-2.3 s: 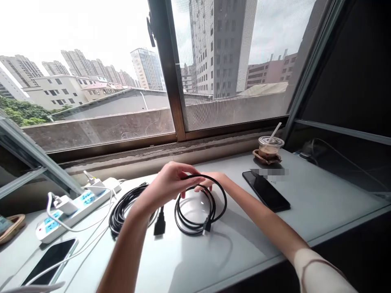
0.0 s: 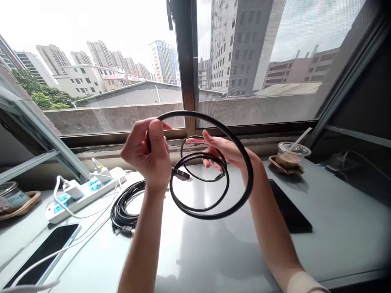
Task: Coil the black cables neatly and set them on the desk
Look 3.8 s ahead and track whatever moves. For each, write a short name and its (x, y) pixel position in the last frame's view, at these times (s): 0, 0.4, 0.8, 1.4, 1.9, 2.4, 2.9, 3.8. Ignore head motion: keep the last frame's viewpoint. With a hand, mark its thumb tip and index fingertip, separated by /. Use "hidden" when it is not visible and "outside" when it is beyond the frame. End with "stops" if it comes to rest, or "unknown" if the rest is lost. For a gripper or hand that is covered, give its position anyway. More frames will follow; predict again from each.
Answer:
black HDMI cable: (206, 173) (194, 160) (203, 172) (215, 151) (207, 142) (204, 144) (188, 134) (190, 131)
left hand: (158, 122)/(171, 136) (138, 113)/(156, 126) (159, 117)/(169, 126) (194, 140)/(188, 152) (202, 154)/(185, 109) (196, 128)/(188, 122) (177, 130)/(165, 151) (175, 126)/(155, 157)
right hand: (200, 132)/(187, 141) (208, 130)/(205, 121) (196, 153)/(191, 135) (222, 121)/(212, 122) (214, 141)/(200, 124) (205, 146)/(182, 142) (203, 128)/(194, 122) (203, 130)/(198, 134)

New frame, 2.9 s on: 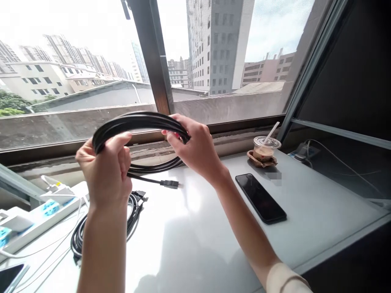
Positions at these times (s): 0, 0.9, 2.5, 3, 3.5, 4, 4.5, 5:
black HDMI cable: (144, 142) (112, 141) hidden (176, 175) (180, 186) (180, 188) (177, 192) (177, 192)
black HDMI cable: (125, 218) (125, 218) (125, 218) (125, 218) (125, 218) (125, 218) (125, 218) (108, 227)
left hand: (134, 137)/(117, 164) (127, 134)/(104, 174) (138, 146)/(121, 168) (163, 172)/(164, 163) (169, 171)/(164, 170) (183, 185)/(181, 180) (135, 186)/(128, 189) (134, 187)/(130, 194)
right hand: (167, 133)/(156, 126) (167, 135)/(164, 140) (153, 133)/(145, 128) (178, 162)/(176, 157) (180, 168)/(182, 164) (179, 184)/(180, 180) (187, 171)/(188, 161) (183, 179)/(182, 164)

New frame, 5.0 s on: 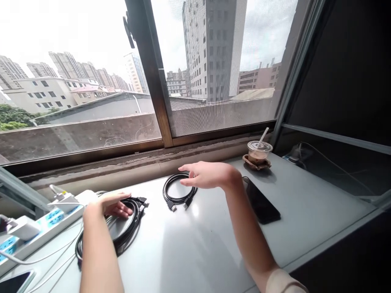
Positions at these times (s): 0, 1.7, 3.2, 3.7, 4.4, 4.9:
black HDMI cable: (116, 224) (82, 193) (139, 145) (154, 181) (84, 168) (125, 144)
left hand: (136, 193)/(131, 200) (28, 159)/outside (161, 151)/(150, 148) (158, 159)/(142, 159) (93, 152)/(72, 154) (68, 140)/(75, 150)

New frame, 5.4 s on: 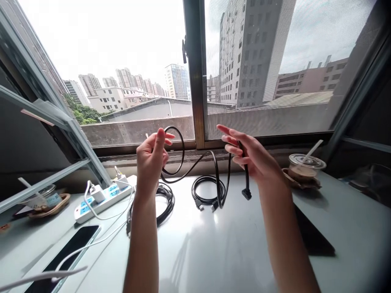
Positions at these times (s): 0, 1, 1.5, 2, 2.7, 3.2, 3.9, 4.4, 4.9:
black HDMI cable: (202, 161) (214, 158) (201, 152) (195, 158) (219, 158) (218, 152) (212, 167) (212, 145) (217, 155)
left hand: (166, 130)/(174, 141) (139, 138)/(165, 172) (141, 156)/(128, 178) (147, 174)/(155, 181) (232, 207)/(213, 206) (248, 198)/(248, 199) (193, 148)/(196, 152) (189, 137)/(192, 143) (201, 148)/(196, 136)
right hand: (230, 131)/(219, 126) (267, 123)/(265, 115) (261, 122)/(259, 106) (224, 136)/(222, 142) (209, 144)/(208, 128) (218, 149)/(212, 132) (216, 154)/(209, 145) (232, 135)/(233, 134) (227, 137)/(228, 147)

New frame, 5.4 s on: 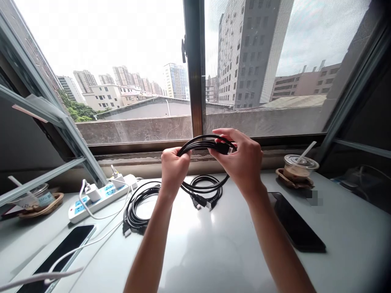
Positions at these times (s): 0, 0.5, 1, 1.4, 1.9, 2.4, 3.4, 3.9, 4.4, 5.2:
black HDMI cable: (205, 161) (205, 164) (200, 167) (196, 168) (212, 157) (207, 142) (201, 152) (202, 167) (190, 157) (191, 175)
left hand: (190, 151)/(183, 164) (187, 152)/(177, 166) (188, 157)/(180, 163) (187, 159)/(178, 163) (204, 154)/(203, 163) (196, 145)/(201, 154) (183, 141)/(185, 145) (205, 154)/(193, 164) (177, 132)/(164, 158) (179, 147)/(162, 163)
right hand: (211, 146)/(213, 135) (203, 160)/(210, 166) (202, 147)/(202, 138) (202, 152)/(192, 145) (222, 140)/(210, 129) (234, 130)/(226, 115) (216, 151)/(218, 132) (207, 150)/(206, 142) (207, 141)/(201, 132) (211, 146)/(196, 142)

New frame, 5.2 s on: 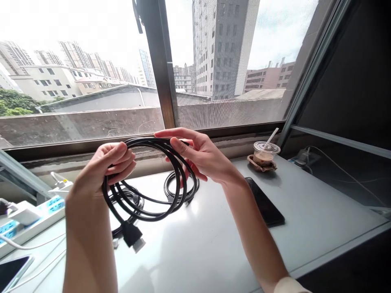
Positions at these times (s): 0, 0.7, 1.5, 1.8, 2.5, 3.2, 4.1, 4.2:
black HDMI cable: (148, 179) (150, 171) (151, 173) (153, 170) (180, 142) (184, 181) stops
left hand: (127, 145)/(109, 167) (141, 135)/(112, 163) (136, 133)/(127, 160) (142, 131)/(134, 157) (171, 151)/(172, 166) (172, 179)/(168, 172) (178, 178)/(169, 173) (180, 183)/(173, 178)
right hand: (168, 141)/(151, 137) (165, 149)/(169, 149) (162, 139)/(169, 163) (164, 157)/(161, 132) (198, 128)/(190, 127) (191, 171)/(190, 165) (193, 177)/(196, 173) (191, 176)/(194, 171)

